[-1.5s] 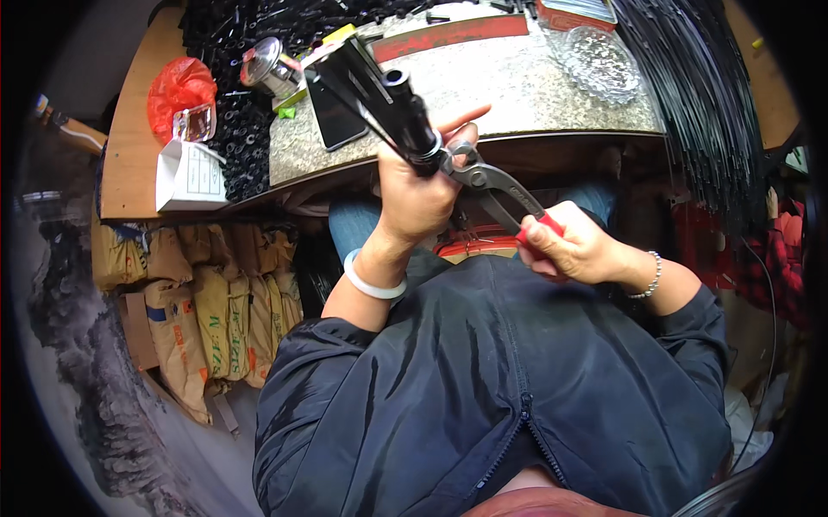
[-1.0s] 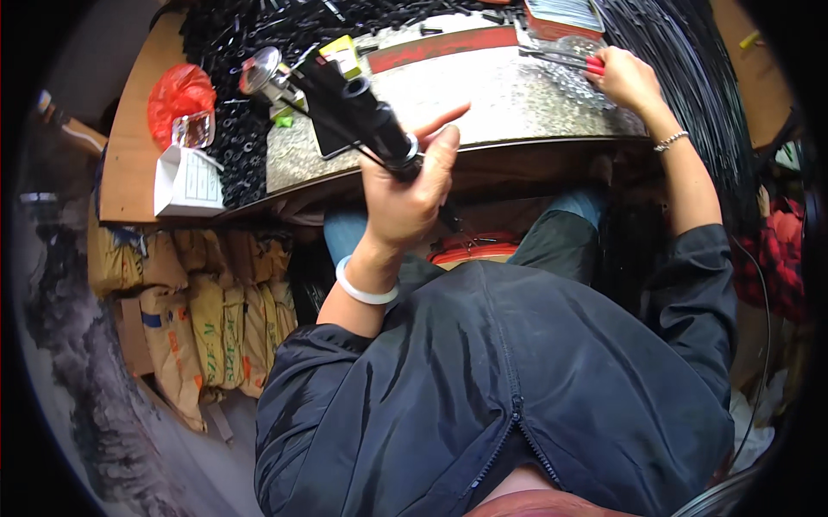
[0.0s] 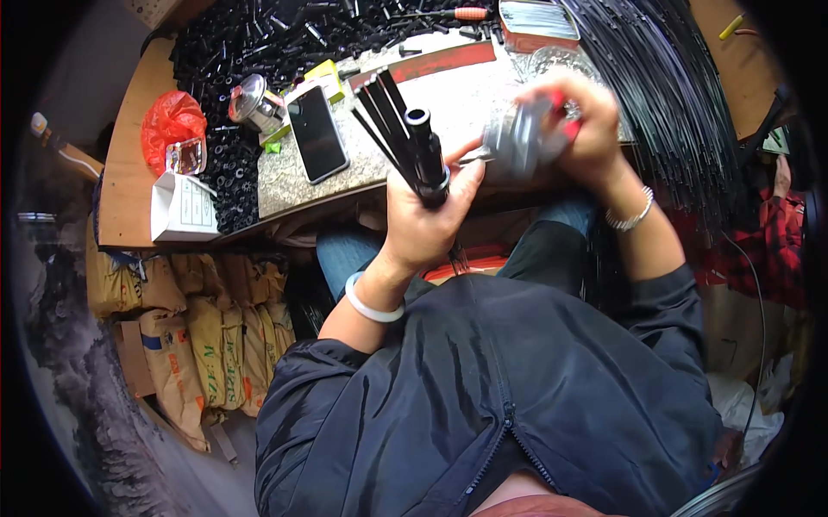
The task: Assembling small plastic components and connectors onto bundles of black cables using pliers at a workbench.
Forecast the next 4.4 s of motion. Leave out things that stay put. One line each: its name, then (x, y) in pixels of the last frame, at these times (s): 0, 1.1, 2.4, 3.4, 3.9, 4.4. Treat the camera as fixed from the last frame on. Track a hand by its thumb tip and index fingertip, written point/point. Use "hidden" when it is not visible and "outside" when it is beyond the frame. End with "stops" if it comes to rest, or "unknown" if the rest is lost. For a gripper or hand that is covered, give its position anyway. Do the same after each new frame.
red-handled pliers: (533, 129) (472, 300) (444, 309) (446, 296) (466, 160) (356, 214)
bundle of black umbrella ribs: (427, 181) (398, 193) (382, 202) (380, 204) (345, 192) (342, 175)
left hand: (475, 172)/(477, 146) (453, 175)/(462, 145) (443, 185)/(437, 140) (439, 190)/(429, 136) (388, 159)/(393, 128) (435, 190)/(408, 145)
right hand: (526, 104)/(532, 96) (438, 200)/(451, 182) (406, 214)/(414, 192) (398, 214)/(410, 192) (470, 220)/(464, 195) (417, 209)/(411, 190)

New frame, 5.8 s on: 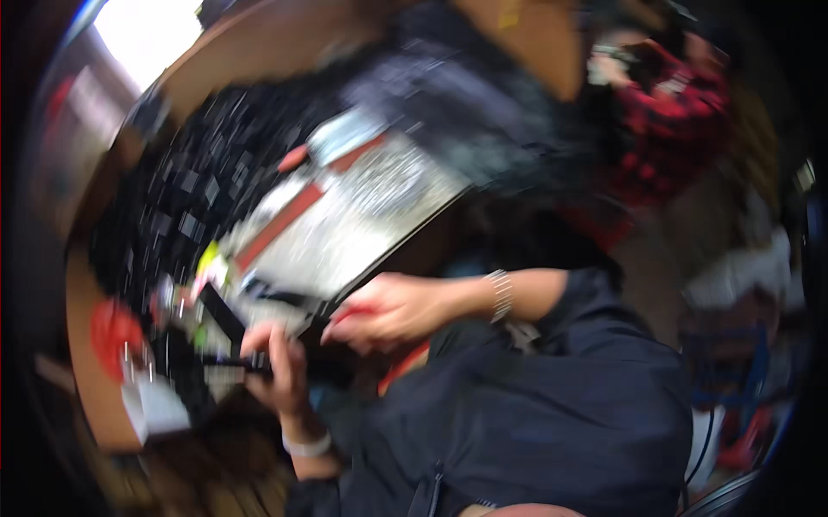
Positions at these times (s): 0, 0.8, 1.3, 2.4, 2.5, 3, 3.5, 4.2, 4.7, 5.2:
red-handled pliers: (314, 306) (338, 343) (341, 317) (331, 415) (330, 415) (334, 410) (326, 405) (291, 343) stops
bundle of black umbrella ribs: (259, 364) (282, 346) (282, 340) (282, 352) (282, 352) (283, 351) (284, 351) (248, 350) (258, 348) (252, 353)
left hand: (284, 337)/(277, 328) (300, 326)/(291, 308) (302, 313)/(292, 307) (300, 322)/(297, 302) (300, 322)/(297, 302) unknown
right hand: (341, 336)/(335, 342) (379, 345)/(374, 348) (369, 344)/(390, 337) (298, 353)/(285, 345) (297, 354)/(285, 344) (293, 352)/(290, 340) (287, 353)/(283, 338) (340, 344)/(351, 343) (339, 341)/(348, 327) (344, 344)/(351, 338)

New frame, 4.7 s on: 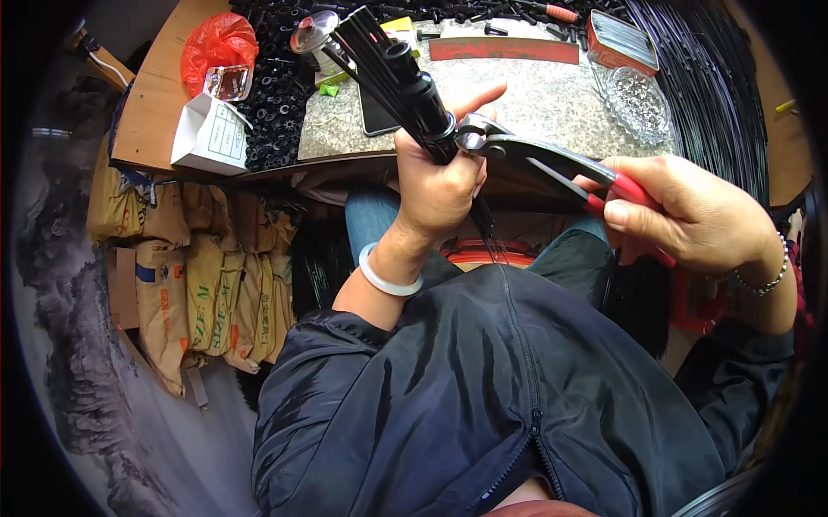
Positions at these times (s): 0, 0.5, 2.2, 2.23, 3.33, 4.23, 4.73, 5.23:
red-handled pliers: (559, 168) (540, 168) (553, 91) stops
bundle of black umbrella ribs: (437, 140) (428, 139) (534, 233) (523, 237) (576, 281) (586, 217) (602, 188) (563, 188)
left hand: (483, 133)/(500, 92) (483, 114)/(496, 91) (497, 224)/(512, 199) (511, 198)/(520, 158) (408, 156)/(421, 101) (543, 183)/(556, 155) (530, 196)/(541, 158) (290, 107)/(280, 102)
right hand: (605, 215)/(595, 205) (573, 217)/(567, 215) (514, 213)/(525, 228) (500, 219)/(514, 233) (706, 382)/(692, 354) (614, 221)/(586, 179) (619, 189)/(602, 132) (632, 167)/(621, 122)

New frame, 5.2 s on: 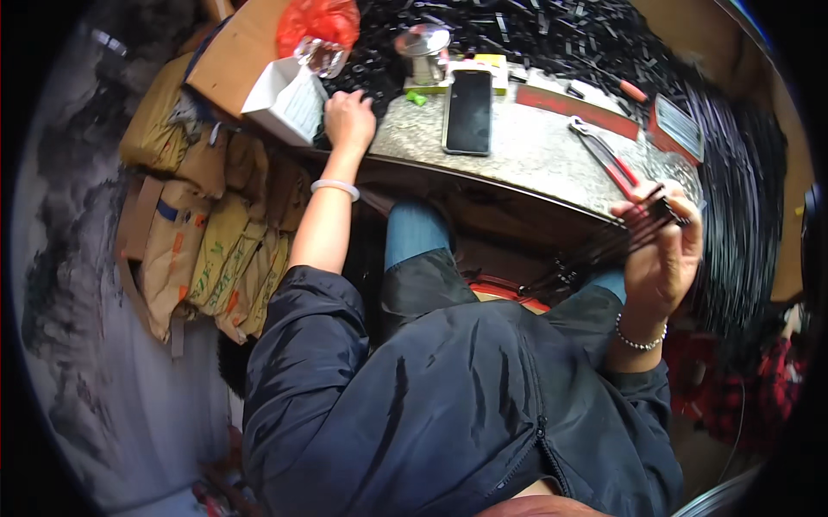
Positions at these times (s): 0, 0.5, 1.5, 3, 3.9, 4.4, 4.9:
bundle of black umbrella ribs: (615, 239) (630, 223) (620, 228) (629, 241) (604, 250) (591, 207) (551, 200)
black plastic ring cap: hidden hidden (671, 166) (648, 197) (625, 199) (614, 178) (549, 169)
left hand: (370, 102)/(361, 95) (364, 104)/(362, 91) (658, 153)/(676, 139) (653, 219)/(641, 112) (631, 227)/(650, 188) (630, 192)/(654, 130) (599, 168)/(599, 188)
right hand: (668, 234)/(667, 199) (625, 219)/(630, 199) (623, 225)/(612, 215) (633, 231)/(617, 227) (622, 232)/(578, 225) (573, 208)/(577, 192) (571, 221)/(577, 197)

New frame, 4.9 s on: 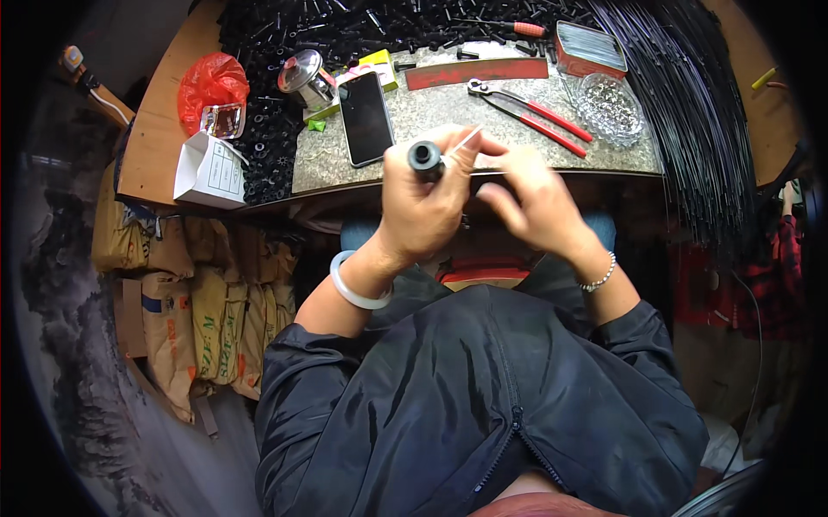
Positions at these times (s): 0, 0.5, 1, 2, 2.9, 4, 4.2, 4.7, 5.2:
red-handled pliers: (529, 112) (523, 102) (522, 209) (504, 92) (518, 168) (520, 229) (524, 222) (537, 185) (580, 91)
bundle of black umbrella ribs: (437, 187) (409, 180) (434, 171) (449, 187) (416, 178) (444, 209) (447, 211) (437, 208) (455, 207)
black plastic ring cap: (423, 156) (400, 153) (429, 146) (445, 162) (402, 145) (440, 185) (444, 188) (424, 186) (433, 189)
left hand: (474, 133)/(494, 150) (438, 119)/(454, 107) (464, 119)/(479, 108) (480, 134)/(490, 121) (427, 124)/(451, 131) (477, 160)/(490, 139) (482, 162)/(493, 142) (465, 157)/(478, 140) (479, 159)/(488, 141)
right hand: (496, 190)/(492, 163) (552, 143)/(554, 150) (579, 243)/(565, 252) (474, 196)/(487, 134) (575, 197)/(590, 176) (556, 290)/(534, 220) (560, 258)/(532, 207) (558, 204)/(567, 204) (610, 107)/(609, 103)

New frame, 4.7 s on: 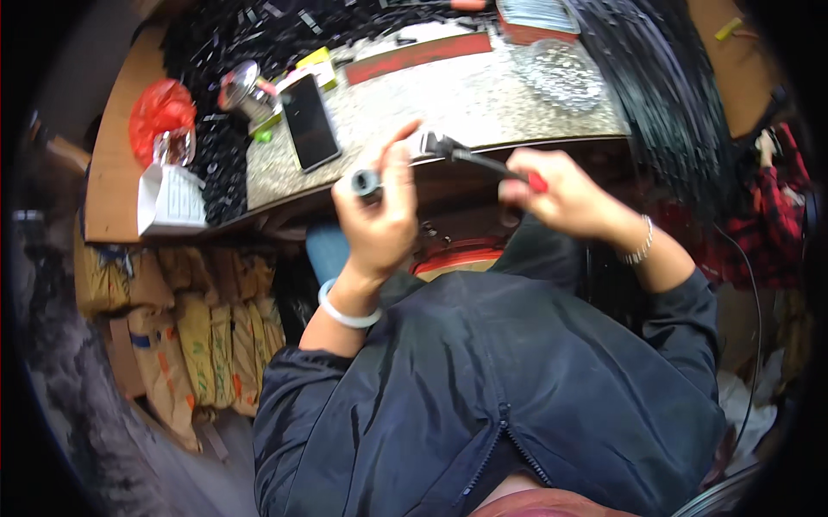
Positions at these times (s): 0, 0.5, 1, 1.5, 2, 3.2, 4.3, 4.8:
red-handled pliers: (489, 164) (531, 61) (521, 227) (503, 257) (469, 325) (453, 182) (453, 155) (444, 110)
bundle of black umbrella ribs: (382, 204) (400, 201) (418, 196) (414, 222) (409, 213) (367, 186) (343, 172) (372, 196)
black plastic ring cap: (365, 184) (373, 185) (408, 175) (401, 197) (394, 189) (340, 154) (326, 144) hidden
left hand: (404, 146)/(418, 126) (418, 146)/(428, 125) (449, 146)/(462, 136) (454, 170)/(469, 174) (444, 157)/(462, 134) (377, 116)/(401, 96) (377, 118)/(397, 100) (409, 184)/(407, 155)
right hand: (517, 181)/(527, 180) (567, 74)/(566, 70) (489, 156)/(498, 136) (470, 167)/(480, 156) (425, 208)/(432, 194) (519, 227)/(497, 204) (514, 190)/(517, 158) (473, 146)/(475, 128)

